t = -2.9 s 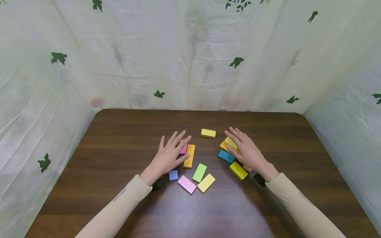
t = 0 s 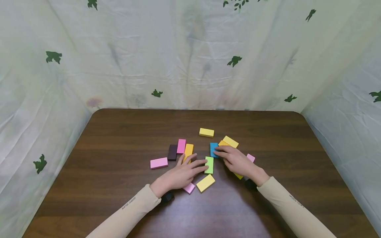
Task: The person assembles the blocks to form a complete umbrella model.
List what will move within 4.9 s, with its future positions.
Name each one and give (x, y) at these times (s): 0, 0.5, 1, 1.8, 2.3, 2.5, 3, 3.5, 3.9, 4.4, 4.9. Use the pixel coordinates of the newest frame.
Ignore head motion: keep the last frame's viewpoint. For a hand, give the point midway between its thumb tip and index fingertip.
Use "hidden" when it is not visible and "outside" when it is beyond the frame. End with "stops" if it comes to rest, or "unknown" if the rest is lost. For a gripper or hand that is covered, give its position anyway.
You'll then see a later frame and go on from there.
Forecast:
left hand: (194, 170) (197, 171) (198, 164) (196, 162) stops
right hand: (212, 155) (209, 156) (211, 155) (209, 169) (202, 188) (201, 191) (203, 192) (205, 192) stops

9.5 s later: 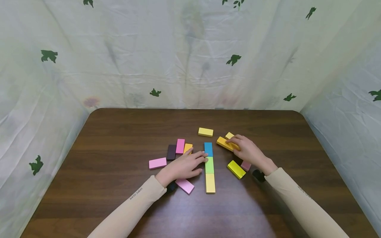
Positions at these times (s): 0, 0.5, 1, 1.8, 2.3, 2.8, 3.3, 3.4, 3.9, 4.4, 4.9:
long orange block: (227, 145) (222, 143) (220, 141) stops
long orange block: (188, 147) (188, 147) (188, 147) (188, 147) (188, 147) (188, 147) (188, 147) (188, 147) (188, 147) (187, 156) (190, 154)
right hand: (224, 147) (218, 143) (216, 142) stops

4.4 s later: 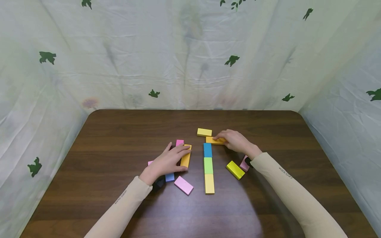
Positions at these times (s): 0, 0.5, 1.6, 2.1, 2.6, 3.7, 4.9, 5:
long orange block: (186, 157) (189, 154) (194, 147) (196, 143) (197, 140) stops
left hand: (184, 160) (186, 158) (190, 150) (190, 145) (190, 142) (191, 140) (192, 146) unknown

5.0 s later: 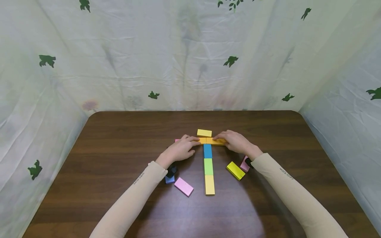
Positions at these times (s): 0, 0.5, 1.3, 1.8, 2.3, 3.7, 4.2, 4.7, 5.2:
right hand: (214, 141) (214, 141) (216, 140) (226, 138) (227, 138) (225, 137) (226, 137) (232, 142) (235, 152)

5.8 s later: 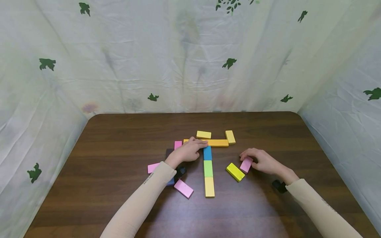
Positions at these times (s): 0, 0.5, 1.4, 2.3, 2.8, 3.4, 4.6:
light pink block: (246, 165) (244, 159) (240, 154) (233, 136) (229, 130) (225, 126) (222, 125)
right hand: (240, 161) (239, 158) (235, 154) (228, 138) (224, 132) (221, 127) (220, 126)

